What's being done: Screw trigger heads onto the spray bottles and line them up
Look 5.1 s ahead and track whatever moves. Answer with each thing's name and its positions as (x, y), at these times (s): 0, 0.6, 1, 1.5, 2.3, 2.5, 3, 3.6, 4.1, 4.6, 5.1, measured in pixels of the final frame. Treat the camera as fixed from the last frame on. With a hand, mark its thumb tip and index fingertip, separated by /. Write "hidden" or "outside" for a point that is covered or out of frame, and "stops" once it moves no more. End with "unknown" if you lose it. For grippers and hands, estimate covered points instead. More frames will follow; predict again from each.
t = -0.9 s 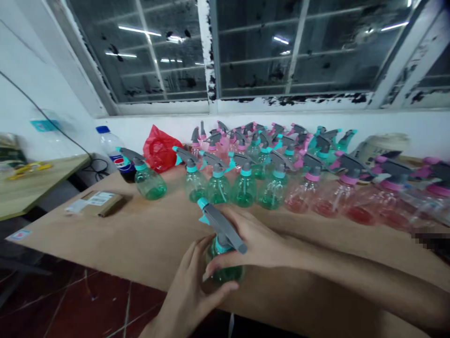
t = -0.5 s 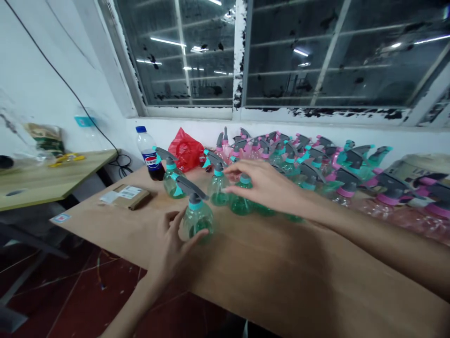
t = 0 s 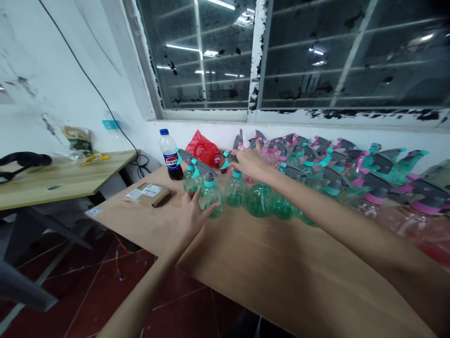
green spray bottle with grey trigger: (210, 194) (211, 186) (212, 183) (212, 181) (214, 178) stops
green spray bottle with grey trigger: (236, 185) (235, 136) (271, 209) (305, 242) (384, 262) (398, 260) (394, 250) (388, 249) (403, 244) (408, 245) (409, 240)
left hand: (216, 202)/(204, 187) (214, 195)/(206, 182) (215, 191)/(205, 178) (215, 190)/(203, 174) (396, 302)/(371, 235) (421, 298)/(394, 239) (419, 285)/(391, 232) (402, 283)/(375, 231) (358, 275)/(352, 240) stops
right hand: (230, 163)/(235, 160) (240, 105)/(244, 105) (281, 159)/(277, 160) (305, 212)/(305, 206) (418, 235)/(409, 227) outside/(438, 221) (437, 253)/(404, 213) (389, 222)/(378, 210) (394, 220)/(384, 209) (400, 221)/(398, 221) (403, 223)/(391, 206)

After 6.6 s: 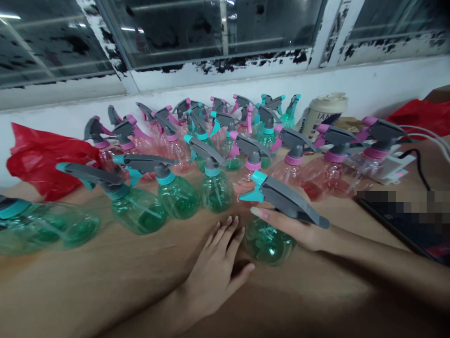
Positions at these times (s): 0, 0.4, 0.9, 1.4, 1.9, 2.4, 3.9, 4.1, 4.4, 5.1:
right hand: (254, 213)/(243, 195) (256, 217)/(242, 195) (254, 216)/(255, 216) (256, 215)/(243, 198) (258, 216)/(241, 197) (253, 213)/(256, 210) (254, 213)/(258, 213) (254, 216)/(248, 199) (255, 212)/(248, 190) (253, 212)/(253, 198)

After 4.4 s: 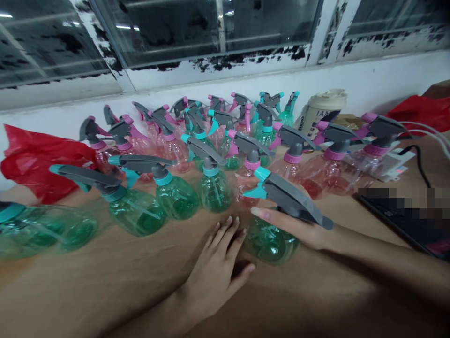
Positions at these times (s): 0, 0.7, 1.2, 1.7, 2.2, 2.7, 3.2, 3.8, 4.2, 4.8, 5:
green spray bottle with grey trigger: (274, 228) (274, 227) (279, 233) (278, 236) (223, 263) (155, 294) (94, 315) (79, 257) (89, 239) (92, 229) (98, 225)
green spray bottle with grey trigger: (133, 206) (133, 206) (133, 206) (133, 206) (133, 206) (133, 206) (133, 206) (133, 206) (136, 215) (137, 227) (136, 230)
right hand: (255, 212)/(247, 190) (253, 212)/(252, 198) (254, 215)/(257, 214) (260, 232)/(250, 199) (191, 255)/(190, 231) (106, 288)/(93, 276) (69, 332)/(84, 256) (23, 205)/(68, 179) (73, 191)/(100, 184) (65, 196)/(101, 189) (62, 202)/(99, 195)

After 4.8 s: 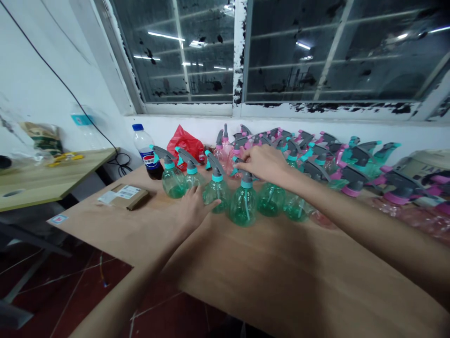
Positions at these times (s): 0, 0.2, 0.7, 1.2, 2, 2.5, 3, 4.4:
green spray bottle with grey trigger: (217, 190) (219, 189) (220, 183) (220, 182) (221, 178) stops
green spray bottle with grey trigger: (243, 199) (244, 200) (248, 206) (254, 211) (277, 229) (326, 245) (347, 246) (348, 237)
left hand: (218, 200)/(209, 186) (219, 198)/(210, 184) (222, 191)/(212, 178) (221, 191)/(213, 176) (291, 254)/(272, 218) (359, 275)/(330, 238) (376, 280)/(345, 230) (311, 244)/(316, 232)
right hand: (237, 164)/(245, 167) (238, 166)/(246, 169) (245, 172)/(256, 177) (253, 178)/(258, 178) (287, 202)/(302, 211) (374, 261)/(345, 207) (368, 217)/(365, 210) (354, 214)/(342, 198)

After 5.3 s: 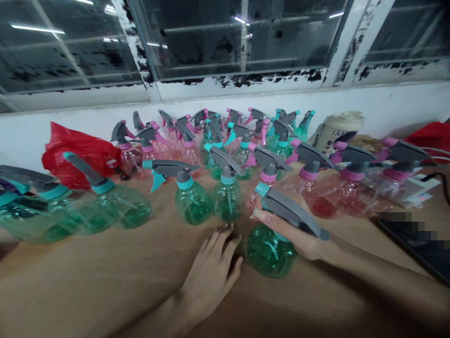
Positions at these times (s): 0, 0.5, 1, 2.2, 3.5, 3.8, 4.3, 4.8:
green spray bottle with grey trigger: (273, 241) (272, 242) (275, 241) (279, 249) (279, 247) (278, 246) (278, 244) (283, 250)
left hand: (237, 257)/(242, 239) (238, 257)/(243, 238) (239, 257)/(243, 239) (238, 256)/(242, 233) (238, 256)/(243, 234) (238, 257)/(243, 234) (234, 253)/(245, 239) (236, 247)/(246, 231)
right hand: (258, 213)/(260, 219) (257, 220)/(248, 205) (256, 218)/(247, 209) (260, 225)/(249, 201) (260, 217)/(254, 208) (260, 215)/(254, 202) (262, 211)/(268, 218) (258, 222)/(253, 209)

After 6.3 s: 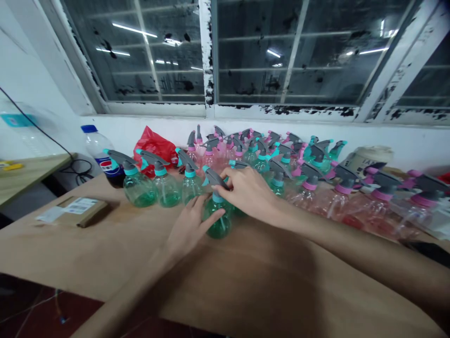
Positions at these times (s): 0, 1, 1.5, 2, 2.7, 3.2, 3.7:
green spray bottle with grey trigger: (217, 210) (215, 193) (218, 188) stops
green spray bottle with grey trigger: (240, 208) (240, 208) (240, 208) (240, 208) (242, 189) (246, 193) (280, 238)
left hand: (222, 210)/(215, 197) (205, 225)/(203, 207) (207, 223)/(206, 210) (205, 215)/(205, 205) (213, 221)/(212, 210) (217, 224)/(216, 212) (264, 254)/(251, 218)
right hand: (219, 186)/(221, 184) (215, 167)/(222, 168) (218, 162)/(225, 164) (219, 161)/(224, 160) (224, 170)/(235, 162) (239, 169)/(250, 175) (268, 211)/(279, 214)

